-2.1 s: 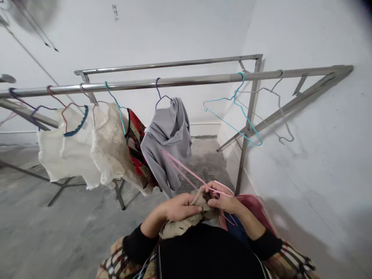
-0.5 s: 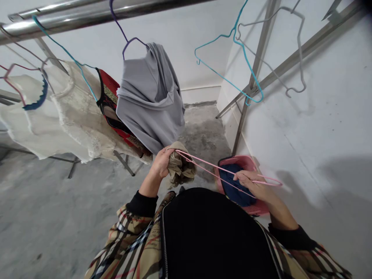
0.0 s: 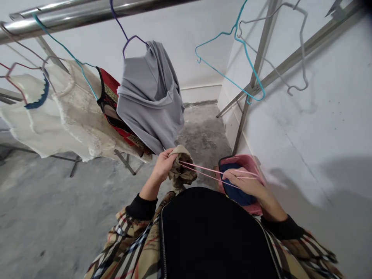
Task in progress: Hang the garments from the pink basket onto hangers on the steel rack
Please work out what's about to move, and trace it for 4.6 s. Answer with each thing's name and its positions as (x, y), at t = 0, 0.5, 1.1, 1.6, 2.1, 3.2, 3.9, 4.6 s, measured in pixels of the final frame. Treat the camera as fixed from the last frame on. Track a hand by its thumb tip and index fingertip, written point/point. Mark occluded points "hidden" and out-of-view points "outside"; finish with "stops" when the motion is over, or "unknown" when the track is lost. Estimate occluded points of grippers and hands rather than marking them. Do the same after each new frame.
pink hanger: (216, 174) (223, 169) (216, 156) (214, 159) (185, 153) (182, 169) (180, 153) (194, 151)
khaki top: (182, 167) (179, 158) (194, 169) (187, 171) (189, 167) (192, 169) (190, 164) (199, 160)
left hand: (181, 152)/(182, 152) (206, 176)/(211, 170) (184, 162)/(190, 158) (182, 162)/(186, 157) (161, 164)/(164, 160) (158, 171)/(162, 169) (160, 166)/(162, 163) (172, 156)/(175, 155)
right hand: (226, 172)/(224, 183) (205, 168)/(206, 174) (217, 160)/(218, 155) unknown

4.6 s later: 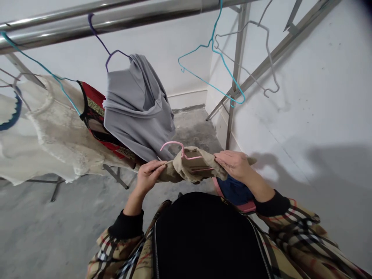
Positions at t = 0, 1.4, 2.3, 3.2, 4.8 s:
pink hanger: (186, 157) (212, 145) (186, 35) (155, 44) hidden
khaki top: (192, 166) (210, 164) (195, 100) (174, 139) (175, 128)
blue blouse: (235, 191) (235, 191) (235, 191) hidden (237, 178)
gray cowl-neck top: (138, 107) (138, 107) (138, 107) (140, 126) hidden
left hand: (165, 165)/(168, 164) (155, 161)/(157, 159) (168, 174)/(169, 170) (109, 113)/(104, 100) (205, 180)/(203, 178)
right hand: (217, 159)/(211, 157) (258, 156)/(252, 155) (214, 95)/(211, 79) (161, 117)/(156, 94) (236, 185)/(236, 185)

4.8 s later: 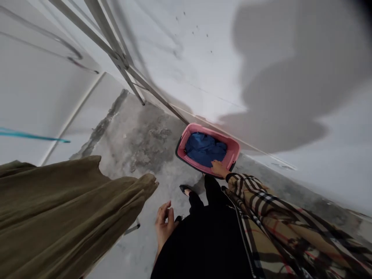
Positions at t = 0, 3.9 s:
blue blouse: (205, 149) (156, 215)
left hand: (172, 210)/(171, 204) outside/(89, 273)
right hand: (207, 163)/(208, 162) (165, 235)/(163, 232)

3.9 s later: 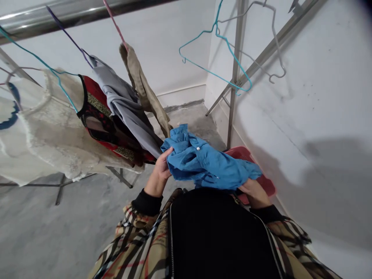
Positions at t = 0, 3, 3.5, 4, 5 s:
blue blouse: (206, 163) (200, 164) (185, 181) (180, 176) (207, 160)
turquoise hanger: (216, 53) (216, 53) (211, 67) (205, 82) (225, 169)
left hand: (174, 148)/(182, 147) (178, 147)/(184, 146) (186, 162)/(183, 164) (171, 154)/(172, 150) (207, 151)/(209, 153)
right hand: (224, 166)/(220, 167) (244, 134)/(241, 139) unknown

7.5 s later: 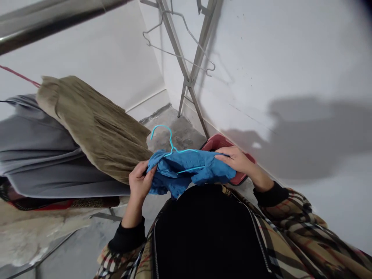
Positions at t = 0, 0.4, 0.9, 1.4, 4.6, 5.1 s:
blue blouse: (187, 170) (194, 166) (196, 136) (161, 105) stops
turquoise hanger: (176, 156) (178, 151) (174, 88) (131, 47) hidden (134, 66)
black garment with white lace collar: (224, 168) (224, 168) (224, 168) (224, 168) (220, 149) (204, 162)
left hand: (153, 166)/(154, 161) (160, 166)/(166, 158) (169, 173)/(171, 165) (169, 179)/(170, 172) (213, 154)/(215, 156) unknown
right hand: (215, 157)/(211, 158) (218, 154)/(213, 153) (218, 106)/(214, 104) (148, 70)/(145, 59) (234, 180)/(233, 182) unknown

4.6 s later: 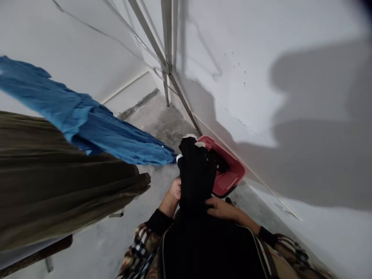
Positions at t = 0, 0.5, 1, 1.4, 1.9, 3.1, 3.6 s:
black garment with white lace collar: (196, 174) (168, 207) outside outside outside outside outside

